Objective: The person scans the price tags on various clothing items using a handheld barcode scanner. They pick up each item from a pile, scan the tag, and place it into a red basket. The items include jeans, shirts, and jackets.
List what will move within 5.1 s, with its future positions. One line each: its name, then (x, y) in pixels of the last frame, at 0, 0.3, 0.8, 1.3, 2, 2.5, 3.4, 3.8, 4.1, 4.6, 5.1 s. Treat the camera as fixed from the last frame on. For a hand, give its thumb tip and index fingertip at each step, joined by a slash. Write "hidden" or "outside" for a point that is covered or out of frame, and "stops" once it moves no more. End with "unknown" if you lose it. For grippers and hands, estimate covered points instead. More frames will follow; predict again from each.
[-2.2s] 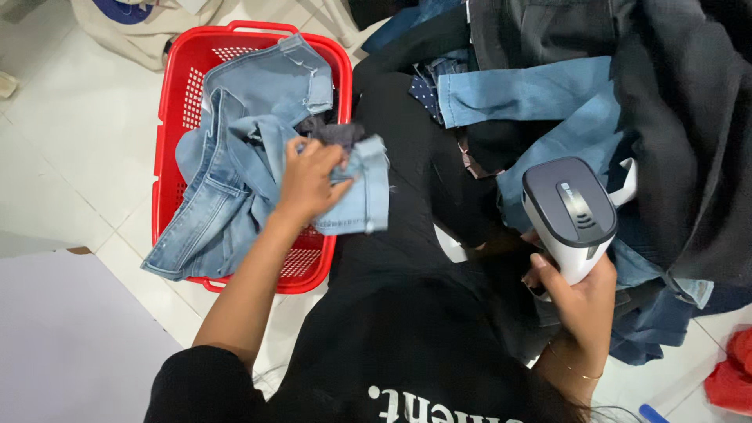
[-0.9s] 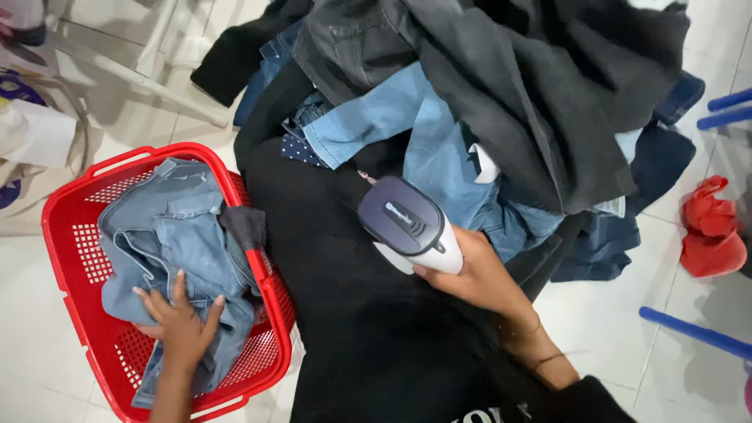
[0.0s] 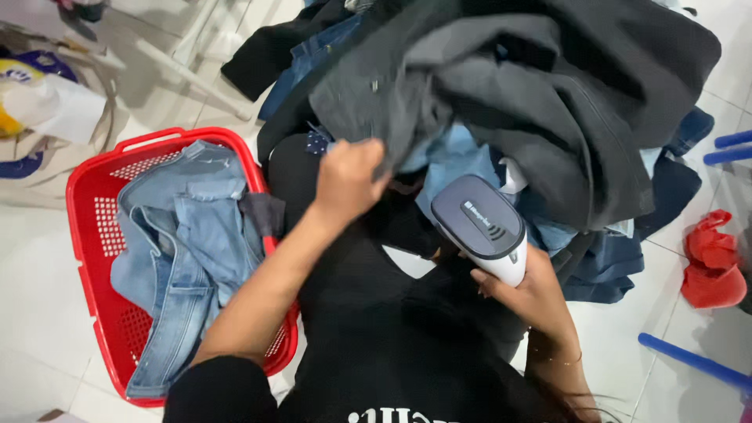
handheld barcode scanner: (484, 228) (482, 222) (513, 221) (492, 220) (473, 225) (404, 242) (387, 237) (396, 236) (408, 238) (429, 247) (424, 276)
dark gray jeans: (517, 106) (511, 125) (492, 128) (493, 124) (490, 130) (479, 136) (478, 143) (478, 141) (485, 141) (506, 132) (414, 156)
left hand: (388, 184)/(378, 170) (403, 230)/(401, 226) (331, 129)/(315, 125) (322, 138)/(312, 143) (365, 184)/(361, 176) (350, 191)/(353, 180) (348, 194)/(354, 178) (349, 194)/(354, 177) (352, 187)/(357, 174) (410, 119)/(424, 68) (244, 149)/(250, 130)
right hand: (469, 279)/(481, 269) (468, 276)/(479, 263) (479, 267)/(486, 273) (476, 269)/(478, 245) (455, 273)/(468, 268) (406, 284)/(415, 253) (396, 277)/(398, 246) (402, 277)/(408, 249) (412, 280)/(420, 252) (433, 290)/(439, 266) (433, 324)/(429, 283)

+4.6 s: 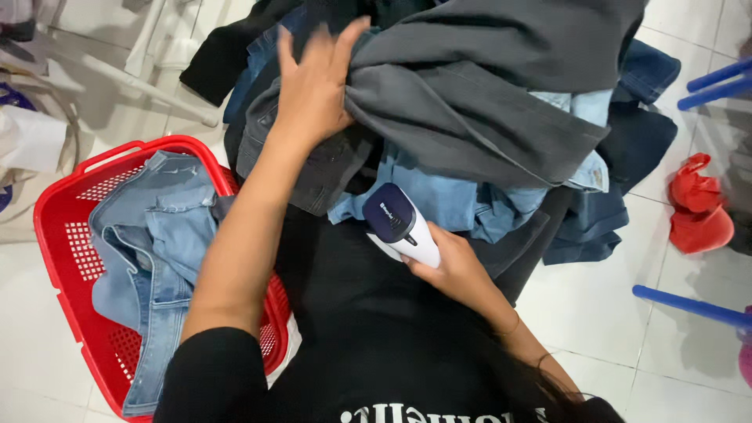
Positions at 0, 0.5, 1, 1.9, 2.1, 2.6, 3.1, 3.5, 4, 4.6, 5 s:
handheld barcode scanner: (399, 223) (394, 251) (348, 285) (361, 253) (345, 257) (330, 251) (380, 231) (422, 231) (409, 231) (391, 236) (382, 234)
dark gray jeans: (452, 94) (363, 133) (146, 255) (103, 277) (84, 287) (148, 260) (135, 251) stops
light blue embroidered denim jacket: hidden hidden (510, 87) (510, 87) (510, 87) (510, 87) (510, 87) (510, 87) (492, 108) (485, 109) (480, 115)
left hand: (359, 96)/(361, 40) (192, 147)/(194, 127) (16, 327)/(17, 307) (149, 239)/(134, 233) (92, 273)/(44, 287) (160, 226)/(164, 200) (262, 149)/(257, 109) (410, 127)/(447, 120) (377, 170)/(378, 166) (328, 162)/(365, 146) (360, 171)/(368, 155)
right hand: (408, 266)/(412, 241) (408, 298)/(400, 258) (375, 326)/(360, 290) (379, 296)/(370, 260) (365, 298)/(354, 263) (351, 290)/(339, 258) (394, 279)/(388, 247) (426, 280)/(430, 253) (421, 280)/(418, 240) (402, 283)/(400, 243) (392, 282)/(393, 246)

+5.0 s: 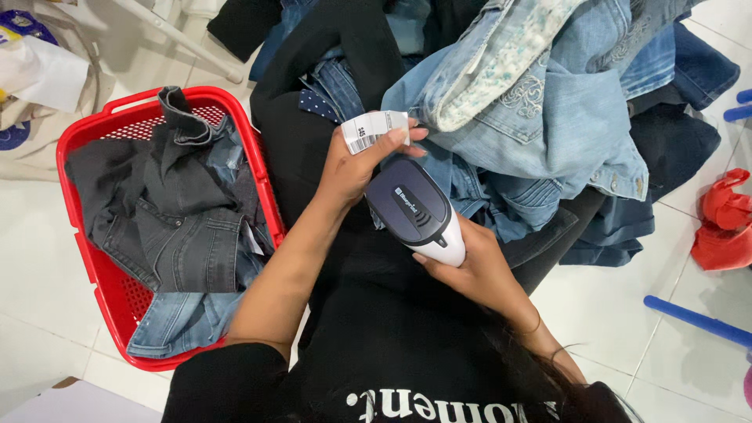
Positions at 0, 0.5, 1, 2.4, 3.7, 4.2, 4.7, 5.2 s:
handheld barcode scanner: (415, 211) (398, 202) (404, 200) (478, 214) (435, 200) (433, 201) (446, 191) (443, 179)
red plastic basket: (173, 228) (173, 228) (173, 228) (173, 228) (173, 228) (173, 228) (173, 228) (176, 209)
light blue embroidered denim jacket: (541, 94) (536, 94) (537, 95) (604, 97) (162, 208) (170, 214) (143, 222) (127, 131)
left hand: (407, 141)/(415, 125) (406, 146)/(415, 129) (407, 147)/(415, 132) (541, 149)/(559, 11) (92, 278)/(77, 262) (315, 217)/(275, 148) (195, 178)/(170, 175) (269, 106)/(246, 111)
right hand: (420, 262)/(425, 225) (408, 251)/(417, 209) (413, 248)/(420, 211) (471, 262)/(488, 223) (430, 254)/(435, 240) (430, 257)/(440, 238) (442, 244)/(450, 228) (438, 226)/(451, 219)

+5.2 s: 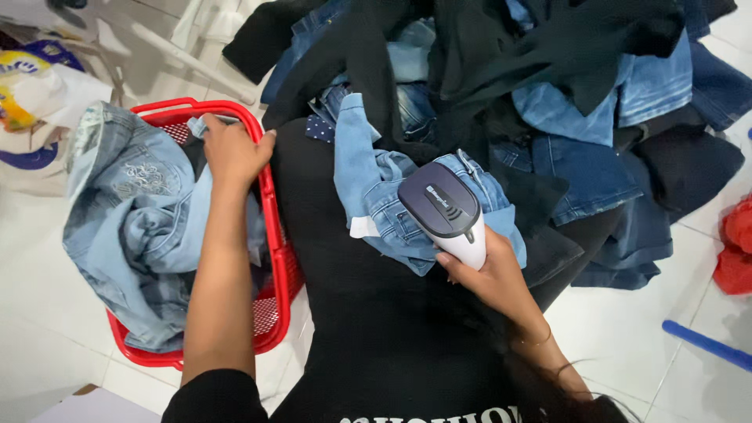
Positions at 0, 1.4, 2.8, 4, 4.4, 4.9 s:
handheld barcode scanner: (444, 213) (478, 210) (440, 215) (400, 203) (406, 205) (413, 209)
red plastic basket: (188, 233) (166, 184) stops
black trousers: (558, 53) (572, 39) (482, 99) (488, 111) stops
left hand: (277, 135)/(255, 140) outside (368, 142)/(331, 94) (363, 154)/(354, 119) stops
right hand: (439, 260)/(452, 254) (467, 265)/(476, 249) (436, 265)/(446, 249) (408, 259)/(416, 217) (411, 260)/(421, 220) (418, 264)/(426, 226)

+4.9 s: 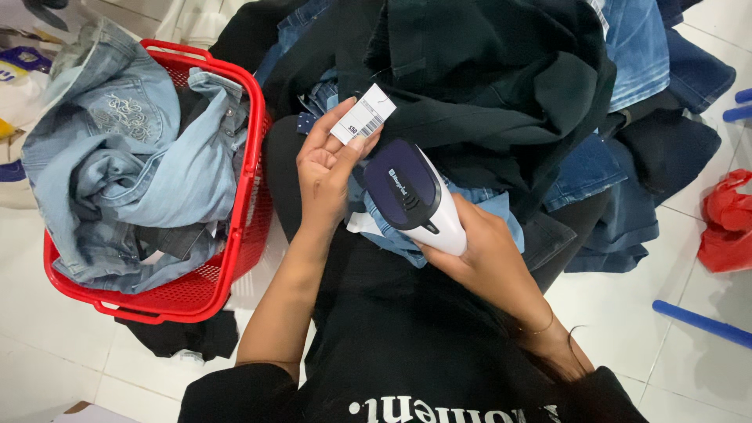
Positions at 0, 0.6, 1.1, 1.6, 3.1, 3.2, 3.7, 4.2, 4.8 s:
handheld barcode scanner: (412, 195) (481, 216) (533, 196) (488, 183) (531, 163) (549, 164) (567, 175) (570, 164) (577, 160)
black trousers: (482, 94) (505, 89) (355, 73) (102, 188) (113, 203) stops
faded black garment: hidden hidden hidden (460, 61) (460, 61) (460, 61) (460, 61) (422, 68) (357, 78)
left hand: (364, 144)/(351, 107) (483, 151)/(512, 5) (268, 123)/(266, 64) (15, 239)/(20, 218) (212, 165)/(192, 150) (268, 137)/(249, 112) (464, 51)/outside (366, 128)/(363, 81) (292, 126)/(284, 93)
right hand: (420, 249)/(426, 211) (473, 271)/(486, 238) (509, 253)/(518, 251) (472, 242)/(480, 241) (505, 217)/(513, 207) (518, 216)/(526, 202) (534, 225)/(544, 214) (540, 211)/(548, 204) (542, 207)/(550, 203)

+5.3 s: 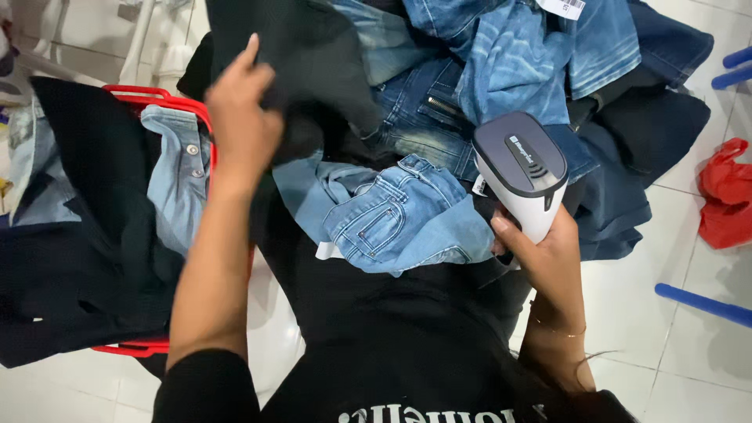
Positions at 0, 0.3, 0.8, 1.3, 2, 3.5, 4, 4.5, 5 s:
handheld barcode scanner: (523, 172) (527, 177) (528, 178) (503, 169) (443, 187) (434, 195) (454, 191) (442, 188) (438, 183)
faded black garment: (300, 71) (356, 75) (341, 71) (324, 75) (314, 80) (318, 80) (329, 75) (329, 63) (53, 133)
left hand: (266, 113)/(290, 71) outside (312, 3)/(291, 3) (368, 176)/(386, 144) (370, 145)/(381, 128) (364, 147)/(374, 129) (339, 104)/(235, 35) (284, 93)/(240, 47) (27, 200)/outside
right hand: (495, 223)/(504, 211) (498, 230)/(508, 222) (500, 231)/(509, 221) (479, 224)/(489, 209) (437, 245)/(452, 213) (428, 246)/(440, 200) (446, 239)/(457, 213) (440, 237)/(452, 216) (435, 234)/(447, 218)

